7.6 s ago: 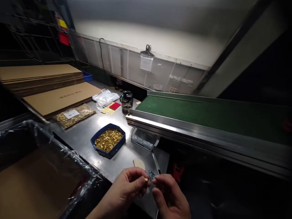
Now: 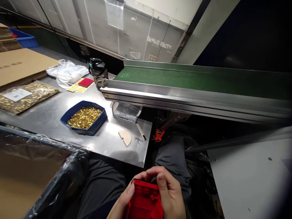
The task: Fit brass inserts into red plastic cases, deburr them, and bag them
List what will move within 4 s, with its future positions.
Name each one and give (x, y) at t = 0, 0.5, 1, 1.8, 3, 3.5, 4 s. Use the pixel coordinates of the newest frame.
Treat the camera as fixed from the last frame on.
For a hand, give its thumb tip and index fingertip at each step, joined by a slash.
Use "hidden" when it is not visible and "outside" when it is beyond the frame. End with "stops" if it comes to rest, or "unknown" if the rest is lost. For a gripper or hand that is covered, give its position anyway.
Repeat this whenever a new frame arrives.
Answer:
red plastic case with black trim: (145, 201) (153, 196) (133, 184) (130, 200) (143, 205) (142, 207) hidden
metal nail clipper: (138, 141) (138, 141) (138, 141) (156, 157) (146, 195) (144, 198) (146, 198)
left hand: (134, 178)/(147, 174) (142, 176)/(152, 172) (130, 165)/(135, 161) (118, 178)/(132, 172) (145, 208)/(150, 180) (138, 192)/(145, 183) unknown
right hand: (160, 172)/(147, 179) (172, 169)/(160, 171) (169, 157)/(161, 162) (155, 155)/(152, 158) (149, 199)/(147, 193) (148, 201)/(146, 194) (152, 199)/(147, 194)

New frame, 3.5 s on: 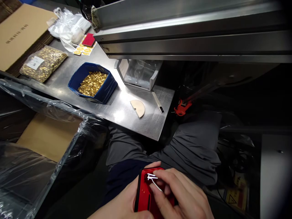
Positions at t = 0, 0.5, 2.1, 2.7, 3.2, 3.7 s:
red plastic case with black trim: (148, 193) hidden (147, 191) (150, 194) (151, 202) (143, 206)
metal nail clipper: (153, 179) (156, 180) hidden (150, 196) (165, 182) (147, 190)

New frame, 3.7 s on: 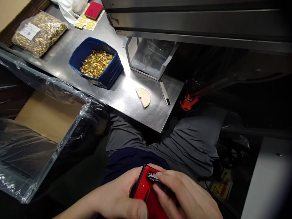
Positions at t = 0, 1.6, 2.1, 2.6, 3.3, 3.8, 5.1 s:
red plastic case with black trim: (150, 192) (152, 187) (151, 188) (153, 186) (136, 161) (134, 141) (132, 150)
metal nail clipper: (154, 178) hidden hidden (179, 165) (160, 115) (149, 107) (149, 107)
left hand: outside/(171, 177) outside/(156, 159) outside/(155, 161) outside/(150, 155) (142, 181)/(139, 138) (135, 152)/(126, 124) (124, 128)/(148, 140)

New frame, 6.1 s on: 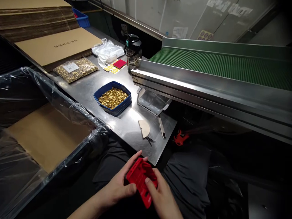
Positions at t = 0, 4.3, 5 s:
red plastic case with black trim: (142, 181) (131, 197) (127, 210)
left hand: (132, 185)/(140, 152) (113, 166)/(133, 159) (124, 174)/(140, 180)

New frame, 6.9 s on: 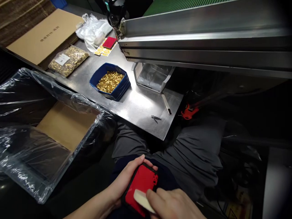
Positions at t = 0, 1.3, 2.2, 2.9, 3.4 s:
beige half-round pad: (144, 201) (150, 208) (150, 189) (158, 206) (162, 208)
left hand: (143, 156)/(151, 165) (146, 156)/(155, 169) (146, 157)/(153, 166) (148, 157)/(154, 165) (149, 158)/(155, 167)
right hand: (155, 214)/(153, 206) (161, 215)/(152, 206) (160, 209)/(156, 204) (163, 213)/(160, 211) (165, 213)/(160, 207)

